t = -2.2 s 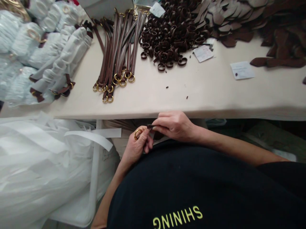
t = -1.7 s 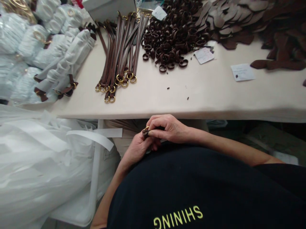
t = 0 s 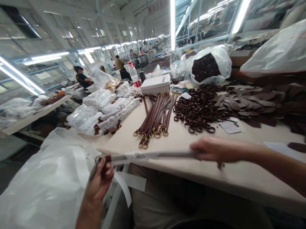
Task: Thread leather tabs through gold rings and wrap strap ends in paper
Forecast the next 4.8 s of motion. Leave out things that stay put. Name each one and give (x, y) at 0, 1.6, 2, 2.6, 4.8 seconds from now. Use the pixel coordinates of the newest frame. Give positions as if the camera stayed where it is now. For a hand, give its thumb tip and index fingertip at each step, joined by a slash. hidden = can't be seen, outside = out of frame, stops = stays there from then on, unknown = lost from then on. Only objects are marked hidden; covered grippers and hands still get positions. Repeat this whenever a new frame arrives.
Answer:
paper-wrapped strap with gold rings: (151, 155) (123, 109) stops
brown leather strap with gold rings: hidden hidden hidden (165, 201) (194, 197)
white paper sleeve: (122, 184) (115, 181) (116, 174) (120, 182) (185, 199)
left hand: (105, 154)/(107, 155) (129, 178)/(129, 180) (126, 169)/(126, 170) (130, 176)/(130, 176) outside

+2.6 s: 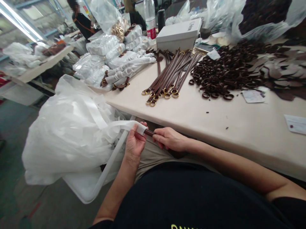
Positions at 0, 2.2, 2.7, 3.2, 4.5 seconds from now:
brown leather strap with gold rings: (165, 142) (191, 143) (239, 161) (224, 164) (183, 143)
white paper sleeve: (128, 124) (184, 142) (238, 160) (230, 165) (187, 133)
left hand: (137, 124)/(137, 124) (262, 177)/(249, 171) (166, 128)/(173, 129) (181, 140)/(182, 149) (178, 125)/(180, 128)
right hand: (153, 137)/(155, 143) (238, 156)/(221, 149) unknown

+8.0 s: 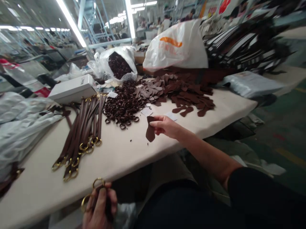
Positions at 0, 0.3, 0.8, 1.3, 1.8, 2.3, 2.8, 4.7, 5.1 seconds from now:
brown leather strap with gold rings: (101, 202) (107, 201) (106, 218) (104, 219) (103, 220) (104, 222) (106, 220) (109, 208) (113, 208)
white paper sleeve: (123, 213) (120, 223) (119, 228) (119, 228) outside outside outside hidden hidden
brown leather tab: (151, 129) (127, 183) (117, 199) (113, 197) (111, 196) (111, 199) (110, 195) hidden hidden
brown leather tab: (179, 109) (179, 109) (179, 109) (179, 109) (179, 109) (179, 109) (179, 109) (164, 111) (132, 176)
left hand: (106, 189)/(108, 188) (108, 185)/(112, 184) (111, 191)/(110, 193) (104, 195)/(107, 187) (108, 195)/(108, 197) (108, 197)/(107, 198) (110, 200)/(115, 190) (114, 190)/(119, 187) (120, 192)/(129, 198)
right hand: (148, 123)/(149, 124) (125, 177)/(127, 179) (122, 190)/(117, 188) (121, 187)/(117, 191) (118, 184)/(117, 191) (114, 202)/(114, 191) (118, 189)/(123, 190) (164, 109)/(162, 104) (133, 171)/(136, 166)

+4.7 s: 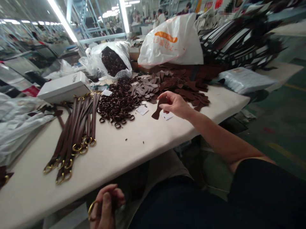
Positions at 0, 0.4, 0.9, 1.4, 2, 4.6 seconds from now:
brown leather strap with gold rings: (104, 209) (108, 209) (106, 209) (109, 210) (113, 203) (10, 162)
brown leather tab: (159, 108) (126, 177) (122, 189) (126, 192) (123, 187) hidden
left hand: (109, 190)/(115, 187) (115, 192)/(124, 198) (116, 192)/(122, 206) (120, 191)/(124, 207) (120, 185)/(125, 199) (6, 214)/(10, 205)
right hand: (159, 107)/(157, 101) (128, 171)/(132, 165) (126, 191)/(121, 183) (123, 188)/(135, 194) (125, 188)/(128, 185) unknown

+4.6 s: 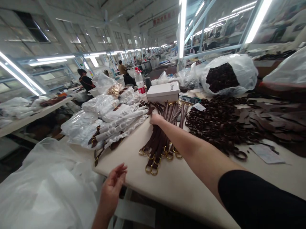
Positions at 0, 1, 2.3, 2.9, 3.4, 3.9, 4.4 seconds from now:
brown leather strap with gold rings: hidden (256, 199) outside outside outside outside outside
white paper sleeve: (134, 212) hidden (131, 209) (129, 206) (129, 214) (128, 214) (125, 216)
left hand: (124, 171)/(124, 163) (164, 143)/(186, 149) (141, 215)/(137, 218) (140, 211)/(140, 213) (138, 218)/(139, 219) (139, 222)/(141, 222) (138, 227)/(144, 219)

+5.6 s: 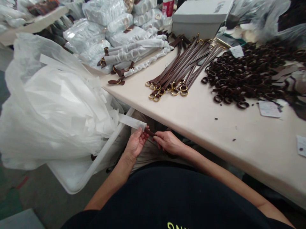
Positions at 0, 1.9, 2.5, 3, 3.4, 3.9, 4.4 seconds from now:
brown leather strap with gold rings: (158, 139) (265, 186) (220, 170) (195, 171) (164, 160) (173, 167) (178, 170)
white paper sleeve: (132, 122) (203, 147) (210, 161) (192, 168) (161, 144) (172, 165) (178, 166)
left hand: (142, 127)/(144, 127) (211, 154)/(210, 153) (200, 148)/(205, 152) (138, 116)/(147, 111) (164, 120)/(166, 113) (173, 140)/(174, 138) (177, 147)/(174, 148)
right hand: (154, 138)/(158, 146) outside (245, 177)/(226, 172) (269, 179)/(253, 182) (169, 165)/(161, 166) (194, 136)/(183, 137) (185, 137)/(174, 138)

